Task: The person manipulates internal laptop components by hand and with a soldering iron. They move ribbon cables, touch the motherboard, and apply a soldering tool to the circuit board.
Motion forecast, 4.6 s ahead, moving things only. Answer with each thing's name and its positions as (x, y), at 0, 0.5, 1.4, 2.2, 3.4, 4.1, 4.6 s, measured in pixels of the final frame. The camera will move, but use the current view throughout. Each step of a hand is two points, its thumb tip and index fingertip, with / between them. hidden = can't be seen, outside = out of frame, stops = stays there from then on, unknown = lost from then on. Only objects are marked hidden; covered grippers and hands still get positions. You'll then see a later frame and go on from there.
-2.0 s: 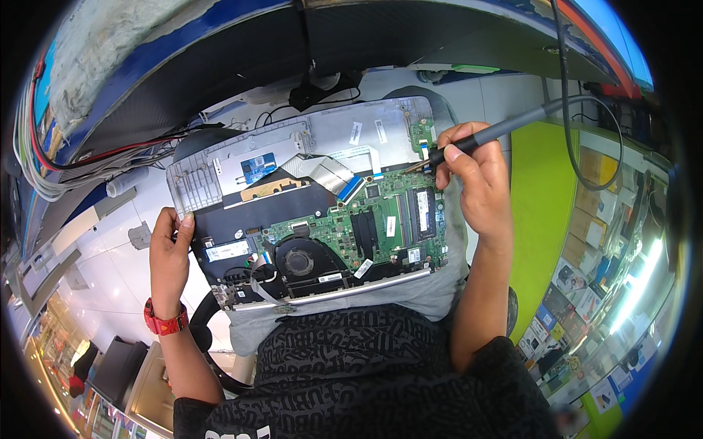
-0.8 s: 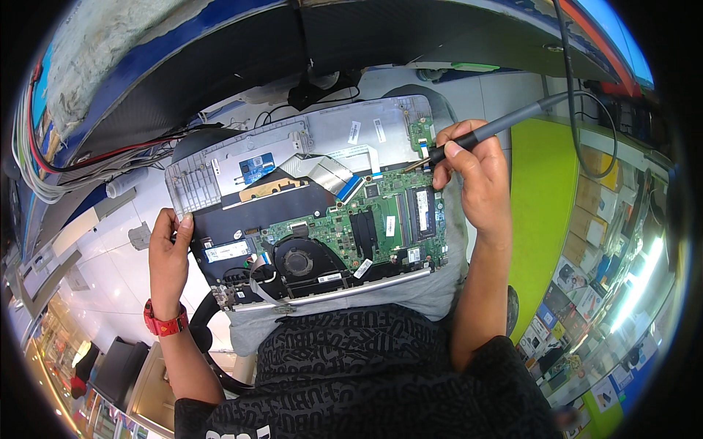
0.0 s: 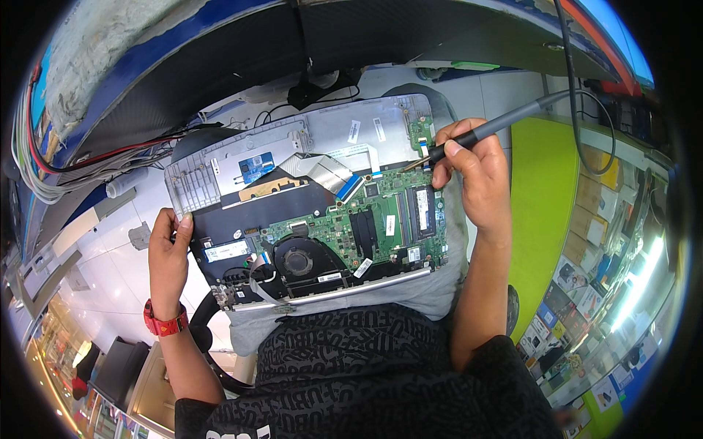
grey and black soldering iron: (483, 132) (482, 133) (482, 129) (470, 122) (469, 122) (471, 122) (476, 130)

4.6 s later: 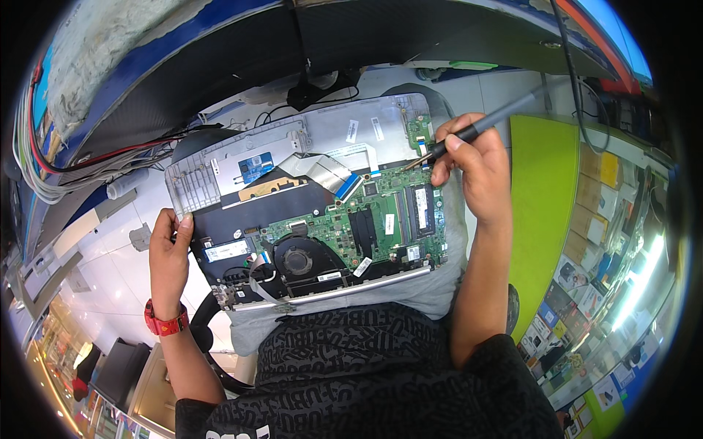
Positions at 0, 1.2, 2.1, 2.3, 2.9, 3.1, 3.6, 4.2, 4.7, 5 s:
grey and black soldering iron: (475, 130) (488, 188) (488, 191) (488, 192) stops
right hand: (450, 138)/(452, 127) (450, 193)/(463, 173) (449, 195)/(462, 176) (449, 195)/(462, 178) (449, 197)/(462, 179) (449, 197)/(462, 179) (450, 199)/(462, 183) stops

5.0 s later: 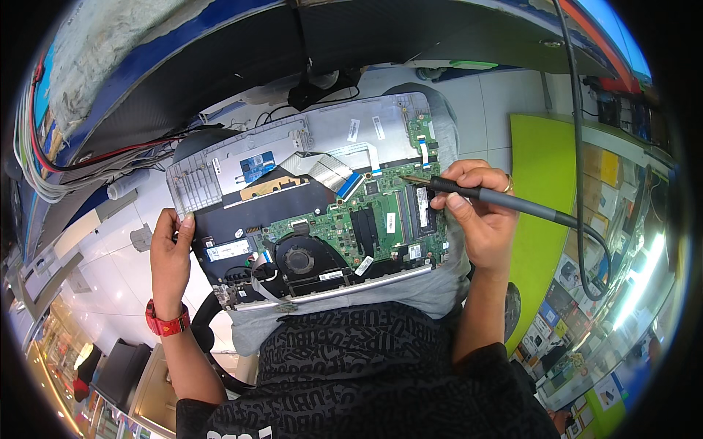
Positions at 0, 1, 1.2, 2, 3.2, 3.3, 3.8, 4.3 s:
grey and black soldering iron: (488, 195) (486, 199) (486, 199) (487, 139) (447, 243) (441, 250) (431, 252) (428, 258)
right hand: (449, 197)/(459, 182) (445, 201)/(457, 186) (445, 200)/(457, 185) (461, 151)/(463, 132) (424, 228)/(438, 228) (413, 230)/(428, 231) (401, 235)/(419, 234) (399, 241)/(418, 237)

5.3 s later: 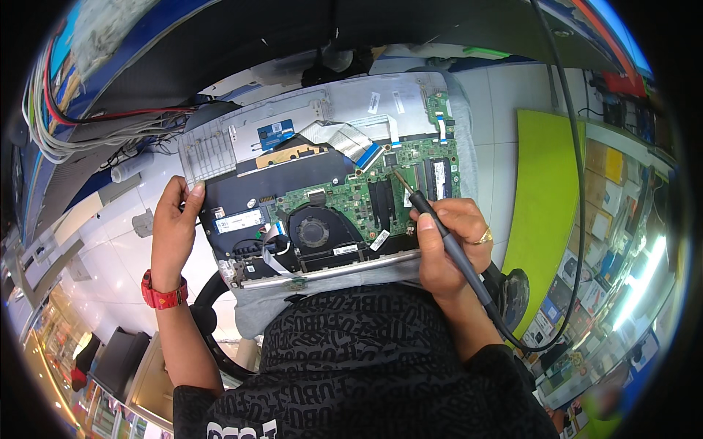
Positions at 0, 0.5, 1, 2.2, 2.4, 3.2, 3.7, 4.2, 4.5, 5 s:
grey and black soldering iron: (447, 239) (435, 243) (439, 238) (441, 239) (439, 240) (435, 244) (433, 245) (430, 248) (429, 248) (404, 261)
right hand: (419, 219)/(438, 216) (408, 221)/(428, 218) (410, 218)/(431, 217) (413, 218)/(432, 217) (412, 218)/(431, 217) (409, 221)/(428, 219) (410, 221)/(427, 220) (405, 224)/(422, 223) (408, 222)/(425, 223) (385, 230)/(399, 229)

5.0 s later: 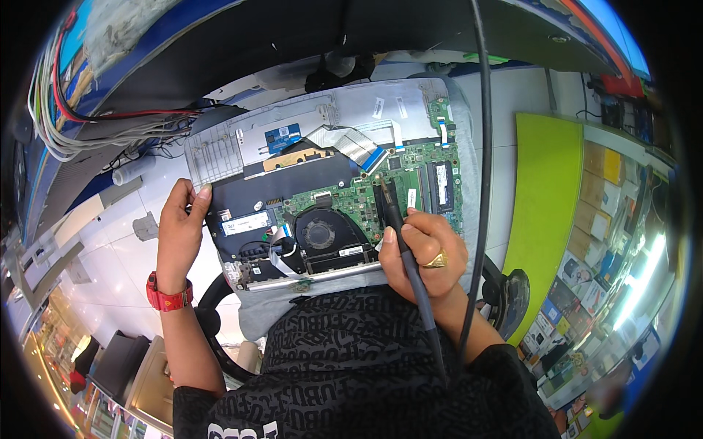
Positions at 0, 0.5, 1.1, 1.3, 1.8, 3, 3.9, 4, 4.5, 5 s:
grey and black soldering iron: (409, 261) (401, 263) (394, 263) (397, 263) (394, 266) (400, 263) (399, 263) (398, 263) (492, 217) (503, 116)
right hand: (390, 232)/(404, 230) (384, 234)/(396, 232) (379, 236)/(391, 237) (379, 234)/(392, 233) (378, 236)/(392, 249) (381, 228)/(394, 232) (381, 230)/(395, 236) (381, 230)/(393, 237) (462, 209)/(481, 194) (495, 111)/(483, 112)

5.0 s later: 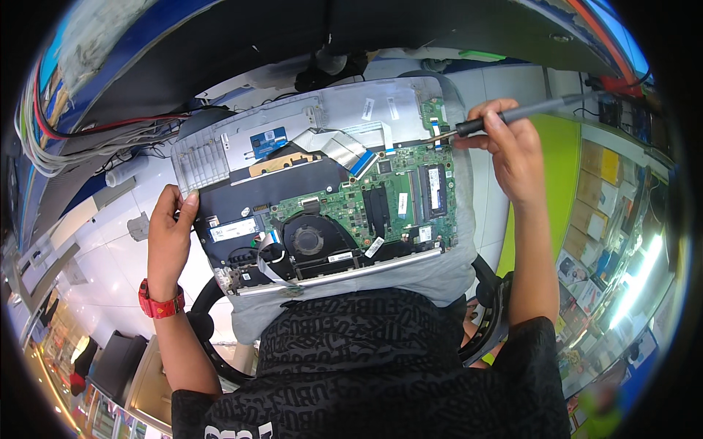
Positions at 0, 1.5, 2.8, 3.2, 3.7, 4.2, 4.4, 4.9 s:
grey and black soldering iron: (500, 117) (480, 107) (477, 107) (489, 104) (573, 165) hidden hidden hidden
right hand: (491, 112)/(478, 112) (464, 107)/(458, 111) (461, 107)/(456, 110) (483, 97)/(469, 104) (591, 155)/(574, 145) unknown

